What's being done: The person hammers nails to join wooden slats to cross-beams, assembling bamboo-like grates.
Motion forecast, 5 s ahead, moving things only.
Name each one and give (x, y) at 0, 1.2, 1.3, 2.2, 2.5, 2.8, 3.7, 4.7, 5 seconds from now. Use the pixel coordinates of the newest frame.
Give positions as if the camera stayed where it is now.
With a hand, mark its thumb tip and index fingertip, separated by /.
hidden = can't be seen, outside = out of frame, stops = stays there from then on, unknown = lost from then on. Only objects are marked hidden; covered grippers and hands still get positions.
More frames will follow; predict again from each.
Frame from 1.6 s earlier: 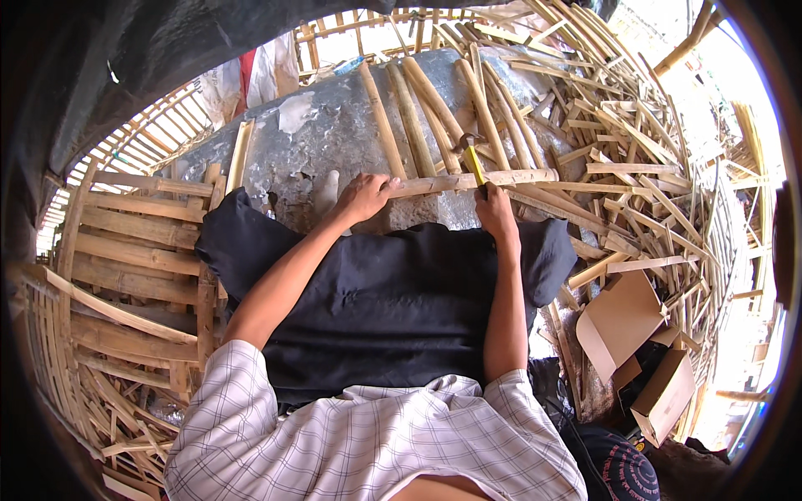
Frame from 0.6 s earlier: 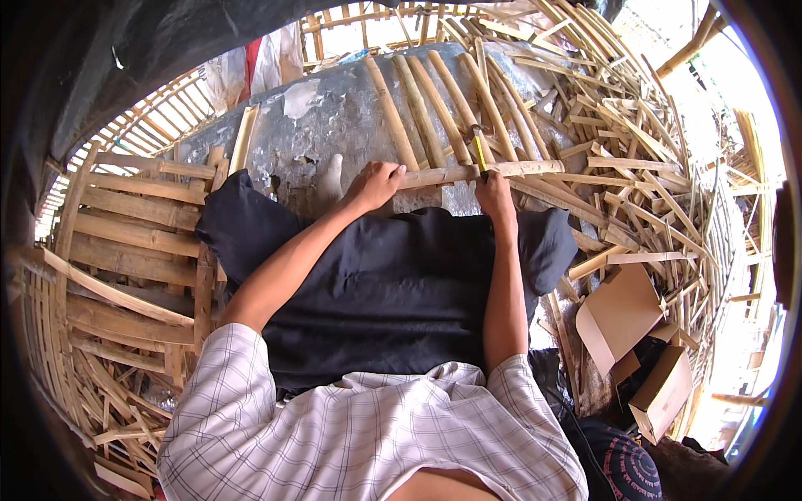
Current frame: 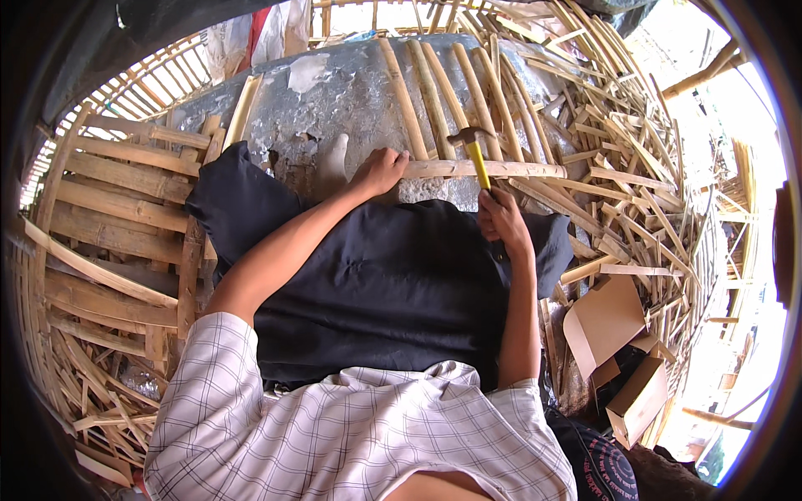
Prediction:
yellow-handled claw hammer: (481, 172) (455, 192) (474, 173) (481, 176) (494, 166) (445, 178) (434, 158) (488, 94) (453, 109)
left hand: (407, 153)/(395, 168) (409, 154)/(394, 171) (408, 154)/(393, 171) (406, 152)/(393, 167) (402, 153)/(391, 167) (392, 148)/(380, 161) (359, 137)/(353, 153) (379, 139)/(372, 157) (385, 133)/(381, 139)
right hand: (480, 191)/(485, 206) (471, 218)/(477, 220) (479, 208)/(484, 209) (477, 215)/(489, 208) (481, 208)/(491, 205) (454, 217)/(466, 214) (429, 197)/(437, 202) (478, 112)/(480, 125) (447, 139)/(455, 137)

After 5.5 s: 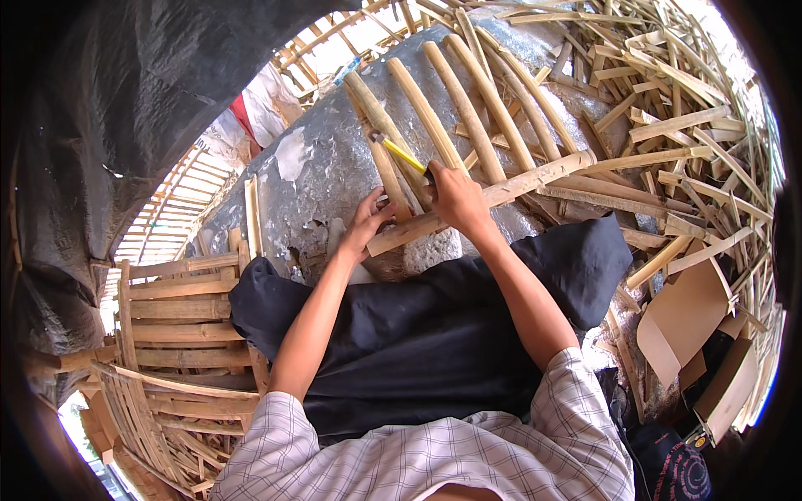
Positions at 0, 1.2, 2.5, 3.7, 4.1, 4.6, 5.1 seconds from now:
yellow-handled claw hammer: (406, 159) (417, 145) (642, 145) (576, 175) stops
partly built bamboo slat grate: (461, 123) (461, 116) (538, 32) (369, 157) (371, 157) (377, 141) (345, 133)
left hand: (396, 204)/(393, 189) (394, 203)/(391, 190) (462, 88)/(481, 62) (288, 198)/(289, 172) (308, 205)/(315, 179) (309, 196)/(315, 163) (293, 198)/(296, 168)
right hand: (428, 190)/(435, 175) (427, 182)/(443, 173) (618, 138)/(624, 150) (516, 273)/(511, 268) outside outside outside

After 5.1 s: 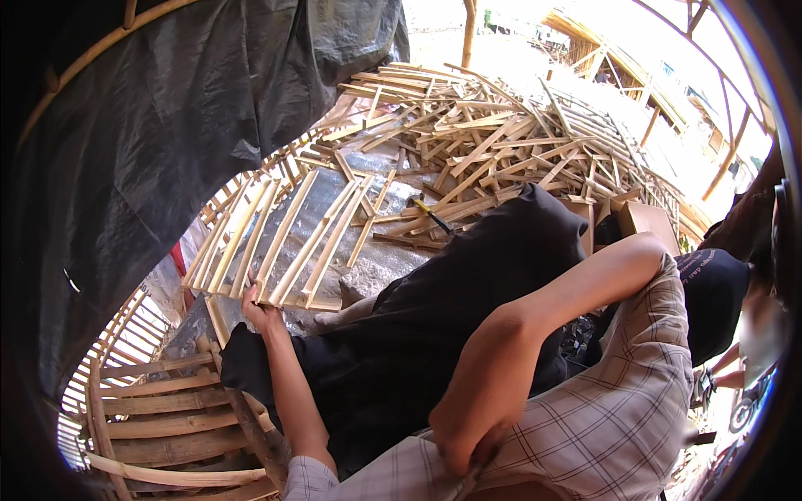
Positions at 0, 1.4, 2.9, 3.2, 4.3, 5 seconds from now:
partly built bamboo slat grate: (283, 234) (311, 250) (311, 251) (306, 244) (310, 258) (297, 249)
left hand: (254, 286)/(250, 268) (279, 313)/(280, 303) (288, 341)/(296, 339) (290, 331)/(298, 330) (305, 346)/(306, 351) (296, 317)/(302, 322)
right hand: (476, 471)/(472, 449) (466, 196)/(472, 199) (330, 152)/(328, 147) (329, 154)/(320, 148) (335, 152)/(332, 141) unknown

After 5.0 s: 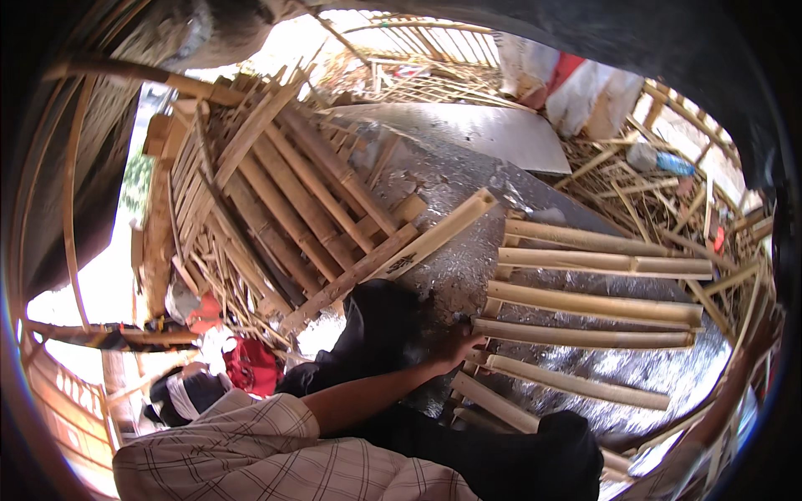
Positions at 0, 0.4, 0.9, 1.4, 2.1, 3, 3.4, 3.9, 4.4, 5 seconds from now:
partly built bamboo slat grate: (576, 353) (574, 357) (582, 351) (591, 346) (562, 371) (562, 371) (562, 371) (562, 371) (567, 369) (553, 398)
flat bamboo cross-beam strip: hidden hidden hidden hidden (436, 361) outside (507, 428) (624, 438) (658, 454) (677, 485)
left hand: (484, 338)/(485, 337) (490, 338)/(487, 343) (503, 330)/(496, 335) (520, 324)/(515, 324) (319, 331)/(329, 330) (469, 396)/(481, 405) (493, 407)/(510, 402) (508, 310)/(510, 297) (505, 305)/(506, 291) (502, 351)/(527, 312)

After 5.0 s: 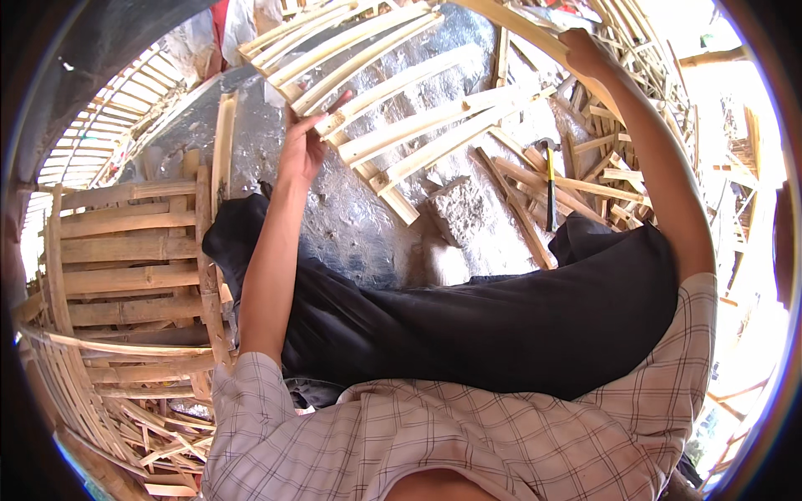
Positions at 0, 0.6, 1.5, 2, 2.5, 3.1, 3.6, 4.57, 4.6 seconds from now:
partly built bamboo slat grate: (388, 85) (361, 34) (385, 61) (396, 94) (390, 99) (390, 106) (391, 139) (359, 123) (360, 125)
flat bamboo cross-beam strip: (555, 50) (558, 24) (543, 89) (542, 97) (517, 90) (509, 101) (502, 156) (453, 130) (453, 132)
left hand: (327, 114)/(310, 85) (246, 117)/(234, 79) (226, 128)/(241, 110) (241, 130)/(257, 102) (251, 132)/(264, 115) (257, 135)/(271, 119) (280, 137)/(275, 130) (262, 143)/(250, 132) (257, 144)/(245, 133)
right hand: (572, 51)/(564, 45) (576, 34)/(571, 25) (550, 71)/(546, 64) (545, 81)/(536, 72) (530, 87)/(517, 76) (512, 98)/(505, 85) (500, 147)/(495, 147) (472, 121)/(468, 112) (469, 122)/(466, 112)

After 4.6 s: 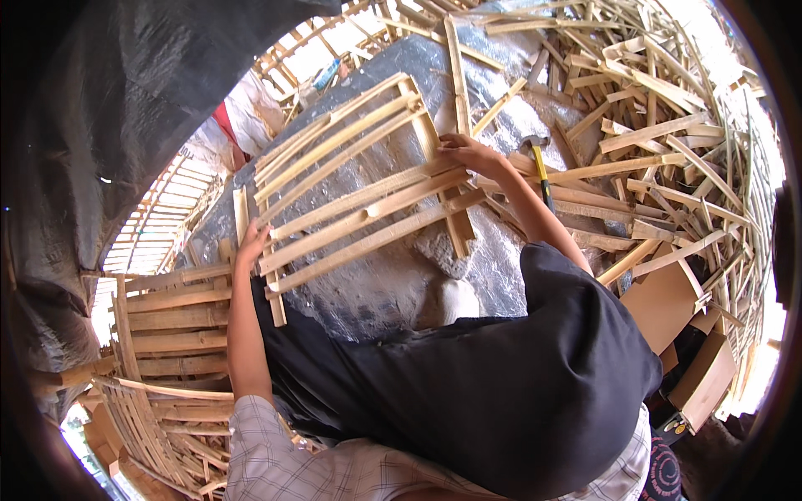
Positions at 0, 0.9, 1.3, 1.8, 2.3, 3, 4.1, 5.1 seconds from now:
partly built bamboo slat grate: (355, 187) (364, 180) (364, 180) (364, 180) (371, 174) (364, 185) (377, 192) (377, 189)
left hand: (275, 224)/(267, 216) (253, 258)/(255, 252) (243, 275)/(247, 271) (375, 256)/(378, 228) (393, 250)/(420, 227) (385, 227)/(389, 207) (382, 227)/(374, 196) (383, 227)/(376, 198)
right hand: (443, 151)/(445, 141) (483, 195)/(482, 177) (482, 205)/(479, 190) (474, 227)/(477, 201) (476, 232)/(478, 203) (471, 190)/(471, 186) (456, 142)/(452, 126) (437, 134)/(430, 127)

